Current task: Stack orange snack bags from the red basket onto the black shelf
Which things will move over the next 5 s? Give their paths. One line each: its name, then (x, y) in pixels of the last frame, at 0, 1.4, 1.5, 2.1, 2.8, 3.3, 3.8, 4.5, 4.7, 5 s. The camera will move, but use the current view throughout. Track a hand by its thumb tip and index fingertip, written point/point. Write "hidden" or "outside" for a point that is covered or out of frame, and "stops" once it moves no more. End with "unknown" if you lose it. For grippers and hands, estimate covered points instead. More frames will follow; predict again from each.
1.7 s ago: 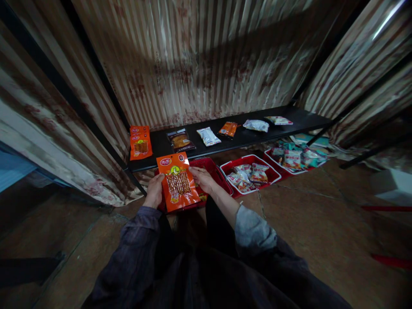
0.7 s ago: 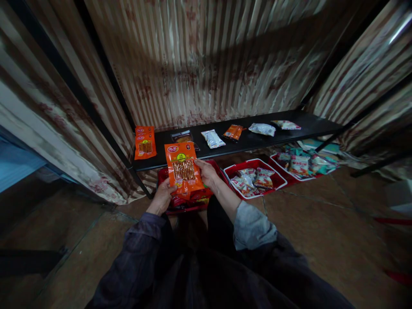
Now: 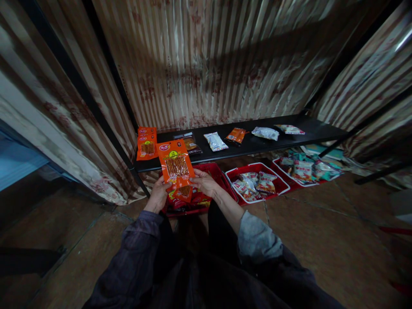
orange snack bag: (176, 164) (172, 160) (172, 161) (177, 178) (180, 179) (179, 182) (173, 173) (172, 171) (170, 170) (169, 164)
left hand: (175, 183)/(172, 175) (167, 164)/(173, 162) (164, 165)/(171, 164) (168, 172)/(175, 171) (169, 173)/(173, 171) (163, 170)/(168, 169) (156, 163)/(162, 162) (159, 168)/(167, 167) (160, 167)/(164, 166) (165, 167)/(168, 165)
right hand: (189, 180)/(188, 172) (181, 185)/(172, 172) (178, 188)/(170, 174) (186, 163)/(186, 163) (188, 164)/(190, 161) (188, 166)/(188, 165) (186, 188)/(184, 181) (185, 183)/(185, 171) (182, 180)/(179, 167) (171, 181)/(172, 165)

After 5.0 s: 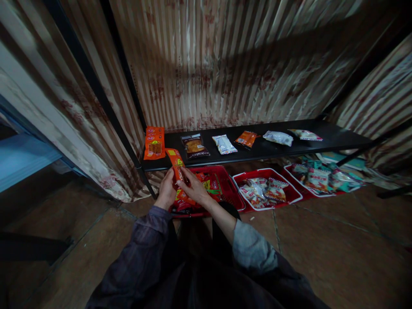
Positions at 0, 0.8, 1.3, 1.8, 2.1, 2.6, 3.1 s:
orange snack bag: (176, 166) (190, 169) (187, 163) (184, 159) (184, 159) (181, 155) (177, 152)
left hand: (173, 169)/(175, 166) (182, 179)/(180, 176) (182, 177)/(179, 172) (179, 173)/(176, 169) (179, 172)/(178, 169) (176, 168)/(174, 164) (173, 163)/(171, 160)
right hand: (178, 183)/(180, 167) (197, 170)/(198, 171) (194, 171)/(193, 166) (191, 175)/(190, 162) (191, 173)/(189, 163) (188, 168)/(187, 157) (184, 162)/(182, 154)

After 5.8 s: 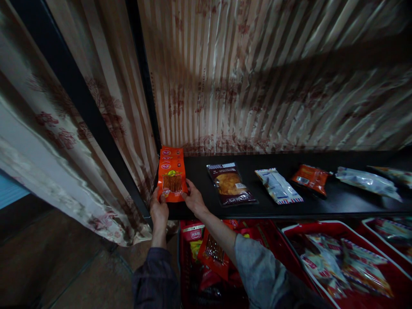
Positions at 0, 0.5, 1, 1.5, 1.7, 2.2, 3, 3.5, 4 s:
left hand: (161, 195)/(159, 187) (161, 194)/(160, 186) (163, 196)/(163, 188) (164, 195)/(166, 190) stops
right hand: (183, 193)/(185, 179) (183, 193)/(185, 179) (184, 194)/(183, 183) (184, 195)/(182, 184) (184, 195)/(182, 184) (184, 196)/(181, 184) (182, 198)/(181, 188) (178, 181)/(173, 172) (160, 177)/(158, 168)

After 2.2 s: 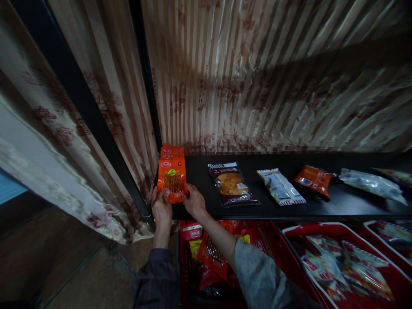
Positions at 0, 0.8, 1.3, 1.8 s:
right hand: (185, 195)/(182, 183) (183, 197)/(181, 187) (179, 180)/(174, 171) (160, 176)/(159, 167)

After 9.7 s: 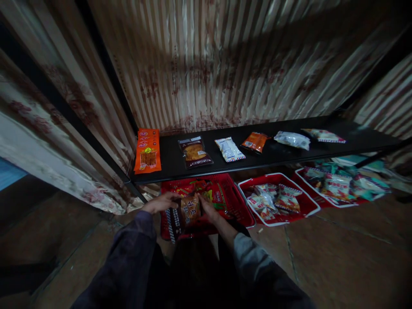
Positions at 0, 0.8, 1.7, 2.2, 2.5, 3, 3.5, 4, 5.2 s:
brown snack bag with checkered edge: (184, 215) (185, 191) (189, 211) (189, 203) (190, 198) (182, 196) (184, 200) (179, 196) (181, 197)
left hand: (177, 208)/(184, 200) (167, 203)/(170, 199) (173, 199)/(176, 196) (176, 209)/(179, 202) (183, 221)/(183, 212) (174, 216)/(173, 207) (174, 218)/(174, 211) (171, 215)/(170, 208) (169, 200)/(170, 196)
right hand: (198, 194)/(193, 195) (202, 200)/(200, 197) (199, 198)/(197, 195) (202, 195)/(204, 193) (204, 192)/(206, 191) (196, 205)/(198, 198) (196, 203)/(200, 204) (194, 209)/(198, 208) (200, 205)/(199, 200)

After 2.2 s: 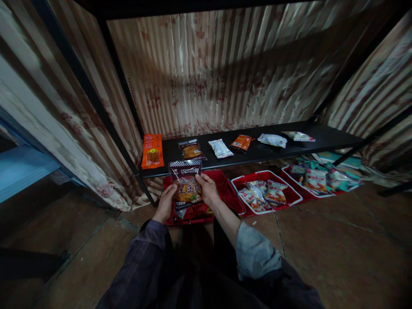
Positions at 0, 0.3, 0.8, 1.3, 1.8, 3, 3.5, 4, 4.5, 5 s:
brown snack bag with checkered edge: (187, 183) (187, 180) (182, 178) (183, 181) (180, 178) (181, 180) (182, 182) (180, 184) (179, 184) (183, 188)
left hand: (177, 186)/(179, 184) (182, 194)/(182, 192) (176, 191)/(175, 188) (175, 192)/(176, 190) (173, 190)/(173, 188) (172, 180)/(172, 180) (170, 183)/(173, 185) (168, 185)/(170, 186) (167, 185)/(169, 187) (171, 188)/(173, 190)
right hand: (196, 176)/(198, 177) (198, 174)/(200, 176) (191, 183)/(194, 180) (192, 181)/(195, 184) (190, 186)/(194, 187) (195, 186)/(195, 184) (195, 185)/(198, 187) (193, 187)/(196, 189) (194, 184)/(196, 188) (193, 168)/(196, 170)

